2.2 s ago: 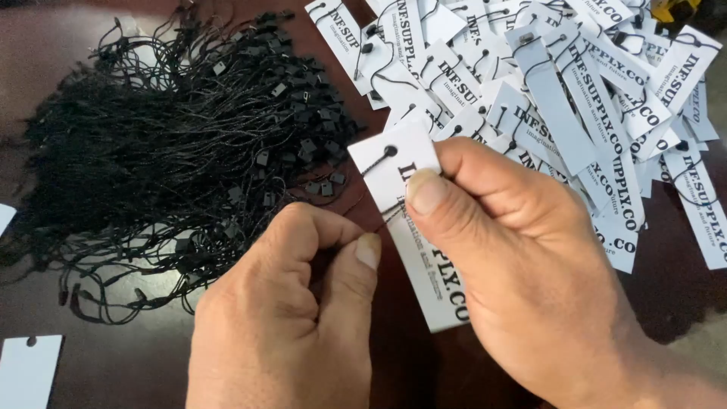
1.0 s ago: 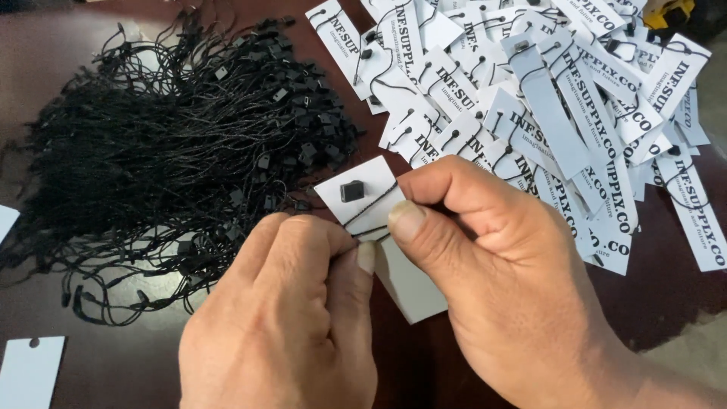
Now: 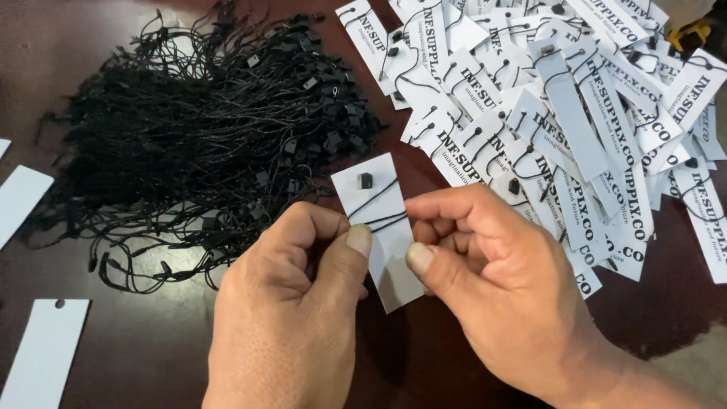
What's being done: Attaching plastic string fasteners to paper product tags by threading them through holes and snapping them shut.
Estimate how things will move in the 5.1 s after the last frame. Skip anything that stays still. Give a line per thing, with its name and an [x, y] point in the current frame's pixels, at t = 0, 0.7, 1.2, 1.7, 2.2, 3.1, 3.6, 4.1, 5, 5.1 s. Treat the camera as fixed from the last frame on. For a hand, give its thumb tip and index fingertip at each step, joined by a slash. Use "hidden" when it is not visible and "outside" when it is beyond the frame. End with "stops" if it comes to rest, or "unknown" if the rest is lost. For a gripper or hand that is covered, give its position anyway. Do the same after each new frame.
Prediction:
white paper tag with black string: [381, 233] [503, 113] [517, 103] [463, 110] [420, 111] [420, 111] [420, 111] [420, 111] [420, 111] [404, 105]
left hand: [343, 199]/[344, 223] [464, 100]/[472, 117] [459, 102]/[480, 90] [439, 85]/[437, 59] [280, 249]/[278, 213] [277, 241]/[276, 218] [272, 241]/[275, 217] [272, 241]/[273, 218] [223, 282]/[213, 253] [227, 282]/[216, 251]
right hand: [424, 276]/[415, 289] [431, 284]/[434, 290] [432, 284]/[423, 272] [419, 262]/[410, 262] [393, 250]/[375, 203] [336, 239]/[327, 187] [348, 226]/[341, 193] [356, 221]/[331, 197] [371, 217]/[361, 178] [374, 217]/[356, 192]

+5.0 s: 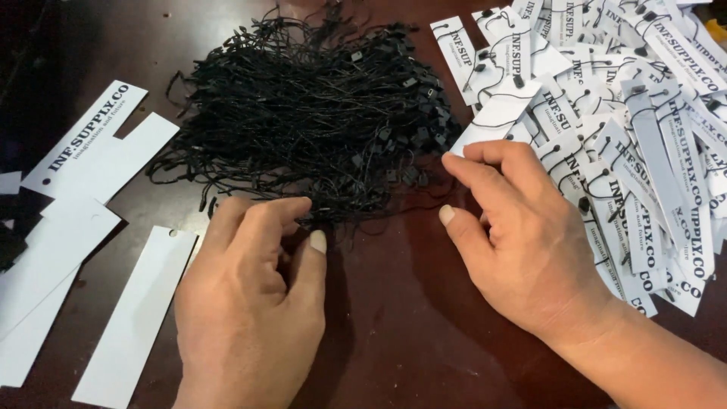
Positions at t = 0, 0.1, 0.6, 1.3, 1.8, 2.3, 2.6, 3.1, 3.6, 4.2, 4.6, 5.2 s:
white paper tag with black string: [495, 116] [492, 111] [479, 115] [466, 81] stops
black plastic string fastener: hidden hidden [424, 209] [452, 193] [413, 166] [405, 137] [422, 158] [436, 150] [403, 162] [410, 154] [412, 174] [405, 173]
left hand: [313, 238]/[308, 211] [316, 239]/[311, 210] [309, 236]/[306, 206] [435, 201]/[432, 207] [407, 177]/[406, 207] [396, 145]/[409, 173] [415, 169]/[405, 200] [366, 170]/[359, 146] [403, 180]/[413, 132] [397, 174]/[398, 158] [394, 185]/[387, 198] [390, 157]/[387, 188]
right hand: [450, 206]/[447, 169] [453, 206]/[440, 180] [472, 181]/[472, 202] [464, 180]/[466, 170] [448, 151]/[423, 132] [451, 142]/[429, 120] [430, 158]/[435, 169] [438, 137]/[431, 141] [414, 167]/[409, 148] [422, 140]/[425, 146] [417, 145]/[422, 146] [405, 186]/[409, 140]

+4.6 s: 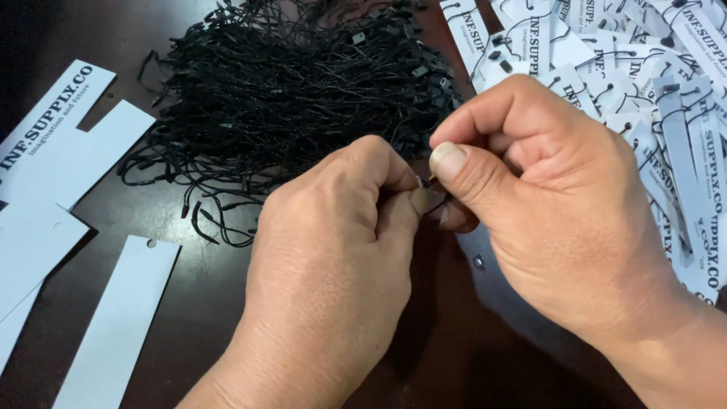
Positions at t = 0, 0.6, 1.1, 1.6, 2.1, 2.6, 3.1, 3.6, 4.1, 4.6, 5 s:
black plastic string fastener: [429, 185] [421, 184] [396, 178] [465, 139] [451, 147] [403, 190] [356, 183] [378, 196] [470, 199] [420, 213] [420, 213]
left hand: [408, 196]/[401, 212] [404, 164]/[401, 201] [364, 138]/[357, 175] [335, 153]/[317, 106] [461, 154]/[451, 147] [333, 204]/[345, 203] [229, 168]/[248, 170] [242, 223]/[250, 230] [368, 231]/[383, 216] [404, 209]/[396, 191] [415, 211]/[411, 188]
right hand: [435, 152]/[442, 153] [419, 197]/[427, 146] [419, 194]/[406, 189] [483, 137]/[467, 156] [448, 164]/[453, 178] [450, 184]/[444, 209] [473, 161]/[453, 170] [515, 147]/[499, 144] [470, 223]/[466, 143] [427, 229]/[421, 220] [420, 231]/[426, 210]

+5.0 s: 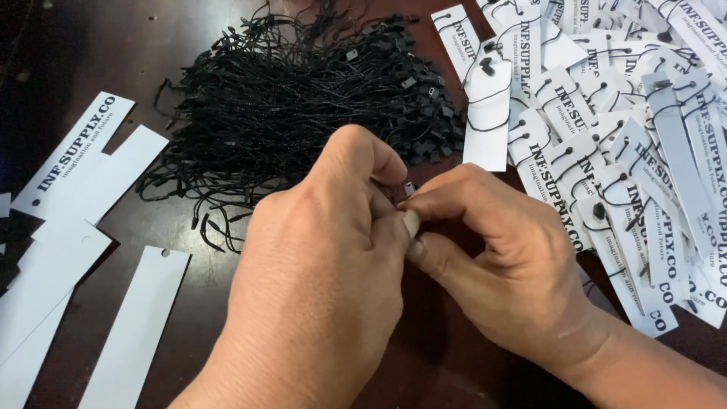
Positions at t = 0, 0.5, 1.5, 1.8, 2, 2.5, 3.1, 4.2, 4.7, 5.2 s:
white printed paper tag: hidden hidden hidden hidden hidden hidden [18, 208] [403, 235] [410, 289] [419, 321]
black plastic string fastener: [407, 216] [405, 226] [406, 236] [409, 234] [411, 234] [409, 236] [411, 235] [418, 211] [421, 215] [417, 243]
white printed paper tag: [73, 155] [73, 155] [82, 136] [72, 150] [72, 140] [69, 146] stops
left hand: [402, 214]/[398, 192] [380, 220]/[396, 206] [91, 132]/[28, 109] [95, 139]/[69, 136] [106, 130]/[73, 117] [115, 249]/[61, 236] [8, 216]/[37, 214] [396, 250]/[414, 208] [407, 263]/[417, 211] [400, 243]/[421, 235]
right hand: [407, 233]/[411, 213] [410, 235]/[420, 244] [422, 217]/[429, 238] [423, 215]/[430, 236] [426, 213]/[431, 237] [423, 215]/[431, 235] [425, 214]/[430, 236] [424, 220]/[424, 222] [428, 213]/[434, 224] [422, 234]/[422, 237]

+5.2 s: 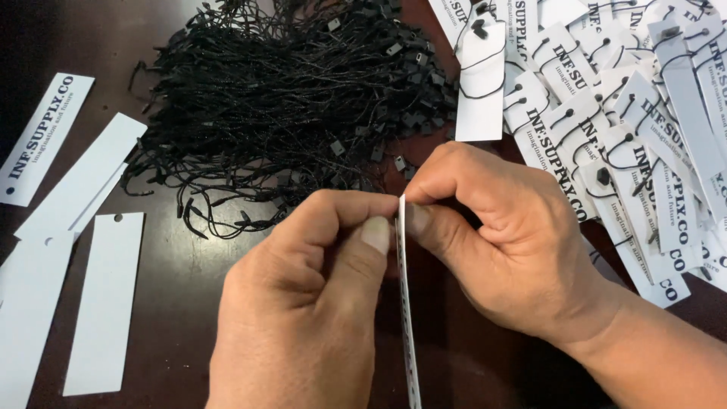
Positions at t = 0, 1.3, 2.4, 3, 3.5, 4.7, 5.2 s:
white printed paper tag: [407, 295] [458, 230] [499, 191] [474, 190] [477, 186] [437, 205] [467, 235]
black plastic string fastener: [402, 214] [415, 178] [414, 183] [423, 164] [433, 188] [401, 195] [431, 183]
left hand: [383, 213]/[407, 206] [407, 173]/[386, 193] [317, 258]/[326, 259] [325, 233]/[326, 243] [344, 232]/[354, 249] [378, 245]/[376, 258] [427, 212]/[414, 233]
right hand: [406, 203]/[408, 208] [436, 196]/[421, 185] [500, 148]/[466, 103] [479, 145]/[463, 149] [481, 141]/[449, 105] [435, 182]/[402, 170] [454, 181]/[441, 176]

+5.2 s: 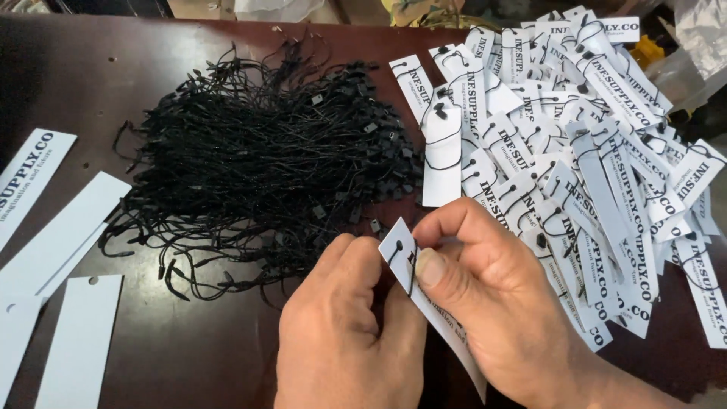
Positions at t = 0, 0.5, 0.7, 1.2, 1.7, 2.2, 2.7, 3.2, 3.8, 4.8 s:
white printed paper tag: [434, 304] [434, 261] [440, 274] [435, 270] [447, 293] [421, 316] [435, 330] [433, 327] [444, 307] [516, 132]
black plastic string fastener: [402, 257] [414, 238] [418, 234] [424, 236] [416, 251] [416, 262] [409, 272] [410, 271] [424, 271] [509, 146]
left hand: [400, 282]/[388, 303] [391, 255]/[382, 272] [396, 240]/[388, 258] [404, 224]/[402, 239] [406, 278]/[397, 289] [391, 281]/[402, 277] [398, 287]/[401, 286] [396, 290]/[397, 294] [421, 263]/[399, 288] [488, 149]/[482, 128]
right hand: [422, 259]/[411, 249] [436, 256]/[409, 254] [429, 258]/[401, 255] [439, 268]/[410, 259] [452, 263]/[418, 237] [414, 287]/[433, 240] [430, 312]/[412, 270] [430, 305]/[411, 280] [453, 277]/[437, 268] [443, 319]/[431, 296]

